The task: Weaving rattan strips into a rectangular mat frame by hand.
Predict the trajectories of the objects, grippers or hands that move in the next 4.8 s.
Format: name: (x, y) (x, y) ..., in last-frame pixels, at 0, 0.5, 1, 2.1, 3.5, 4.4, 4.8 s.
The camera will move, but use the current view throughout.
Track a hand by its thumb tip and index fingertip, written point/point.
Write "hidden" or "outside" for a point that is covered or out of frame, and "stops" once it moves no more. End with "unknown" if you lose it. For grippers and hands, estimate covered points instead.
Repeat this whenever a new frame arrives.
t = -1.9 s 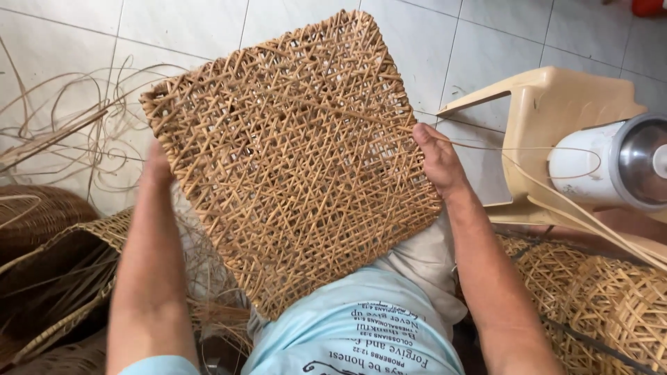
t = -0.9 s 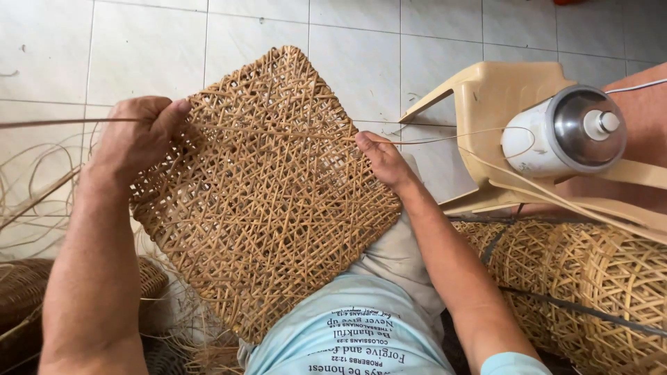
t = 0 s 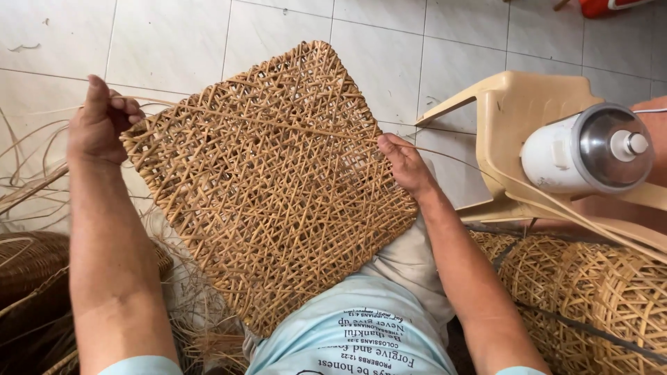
square woven rattan mat: (271, 182) (269, 177) (266, 179) (266, 179) (249, 183) stops
long thin rattan strip: (182, 105) (223, 106) (290, 134) (347, 199) (421, 287) (432, 219) (412, 143)
left hand: (92, 79)/(107, 102) (94, 121)/(116, 123) (45, 206)/(94, 195) (329, 239)/(336, 217) (315, 194)/(321, 151) (339, 221)/(364, 190) (342, 221)/(370, 187)
right hand: (384, 142)/(373, 137) (388, 145)/(373, 149) (407, 200)/(409, 165) (334, 260)/(325, 237) (372, 249)/(354, 240) (378, 136)/(371, 142) (362, 119)/(358, 129)

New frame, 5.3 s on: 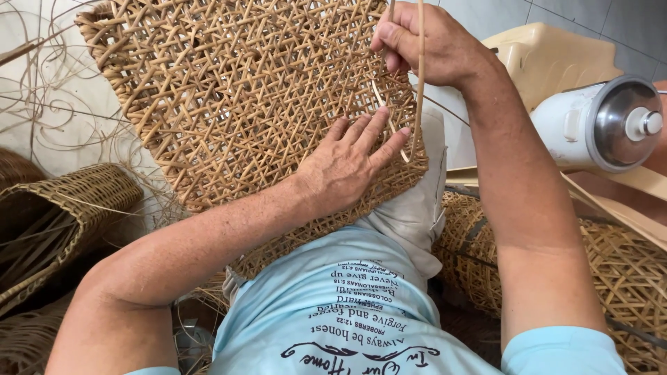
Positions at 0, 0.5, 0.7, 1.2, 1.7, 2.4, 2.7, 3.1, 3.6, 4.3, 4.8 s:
long thin rattan strip: (420, 63) (380, 70) (411, 70) (473, 104) (486, 96) (497, 91) (459, 81) (446, 78) (442, 79) (453, 86) (425, 164)
left hand: (377, 174)/(401, 128) (380, 176)/(404, 128) (376, 172)/(402, 129) (375, 175)/(401, 134) (374, 175)/(409, 137) (383, 172)/(418, 137) (382, 172)/(421, 135) (384, 172)/(424, 133) (385, 173)/(424, 133) (383, 174)/(422, 135) (353, 187)/(381, 169)
right hand: (382, 33)/(379, 50) (366, 37)/(364, 53) (380, 42)/(373, 58) (391, 67)/(384, 78) (388, 66)/(378, 77) (400, 56)/(390, 70) (390, 42)/(385, 59) (383, 34)/(378, 54) (379, 35)/(375, 55) (384, 45)/(376, 59) (383, 99)/(375, 101)

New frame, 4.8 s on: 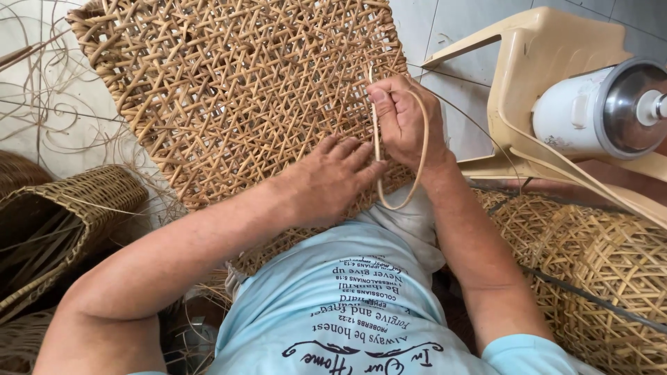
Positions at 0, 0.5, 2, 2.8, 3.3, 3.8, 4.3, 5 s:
long thin rattan strip: (423, 156) (425, 164) (468, 205) (465, 206) (460, 188) (489, 80) (428, 60) (476, 83)
left hand: (351, 181)/(379, 162) (349, 70)/(348, 64) (366, 85)/(373, 85) (359, 92)/(362, 89) (353, 133)/(371, 94) (374, 154)/(396, 109) (379, 145)/(405, 105) (379, 149)/(399, 117)
right hand: (379, 90)/(371, 93) (382, 97)/(379, 97) (421, 99)/(402, 97) (414, 102)/(396, 102) (432, 80)/(409, 80) (400, 40)/(388, 55) (370, 14)/(367, 34) (378, 51)/(370, 63)

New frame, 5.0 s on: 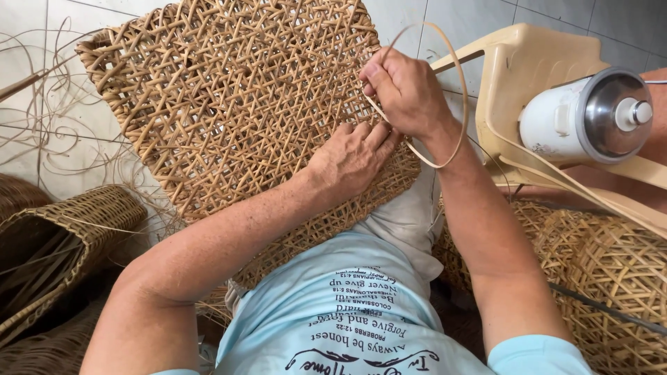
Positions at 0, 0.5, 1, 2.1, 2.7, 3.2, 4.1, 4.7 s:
long thin rattan strip: (464, 94) (463, 145) (458, 171) (388, 196) (410, 189) (400, 189) (388, 193) (387, 190)
left hand: (376, 159)/(393, 127) (358, 180)/(385, 151) (334, 86)/(340, 76) (337, 92)/(345, 69) (336, 87)/(351, 77) (342, 89)/(352, 78) (333, 92)/(345, 83) (345, 89)/(344, 79)
right hand: (370, 68)/(364, 79) (379, 95)/(368, 102) (381, 106)/(375, 113) (365, 120)/(364, 124) (372, 119)/(371, 123) stops

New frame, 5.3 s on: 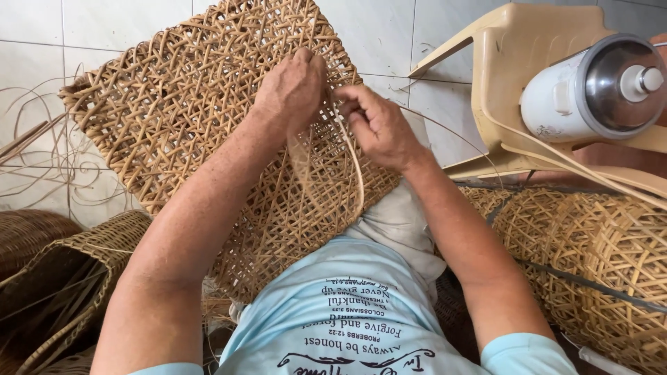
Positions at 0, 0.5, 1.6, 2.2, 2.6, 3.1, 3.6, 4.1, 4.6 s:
long thin rattan strip: (360, 187) (362, 184) (369, 144) (375, 148) (199, 29) (322, 87) (256, 71) (276, 64) (191, 83)
left hand: (308, 80)/(309, 74) (311, 64)/(306, 69) (311, 76)/(301, 70) (313, 81)/(302, 87) outside/(64, 6) (318, 86)/(301, 69) (189, 54)/(174, 58) (233, 76)/(205, 52) (311, 92)/(296, 110)
right hand: (354, 115)/(340, 97) (323, 111)/(338, 89) (329, 97)/(338, 91) (332, 98)/(336, 92) (338, 100)/(339, 95) (339, 98)/(342, 92) (334, 98)/(340, 95) (337, 98)/(341, 102) (336, 91)/(346, 102)

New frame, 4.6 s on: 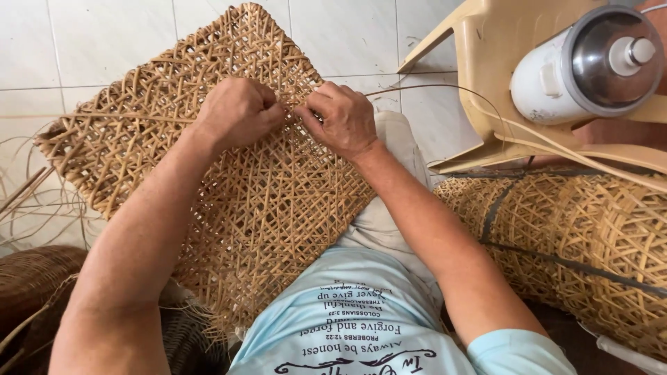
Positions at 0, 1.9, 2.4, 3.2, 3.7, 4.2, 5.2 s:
long thin rattan strip: (156, 118) (169, 110) (213, 147) (302, 222) (360, 219) (364, 225) (339, 251)
left hand: (278, 109)/(266, 129) (65, 117)/(57, 115) unknown
right hand: (302, 105)/(314, 114) (325, 85)/(313, 74) (243, 74)/(230, 74) (254, 190)/(217, 126) (289, 181)/(280, 169) (278, 185)/(270, 176) (275, 199)/(270, 181)

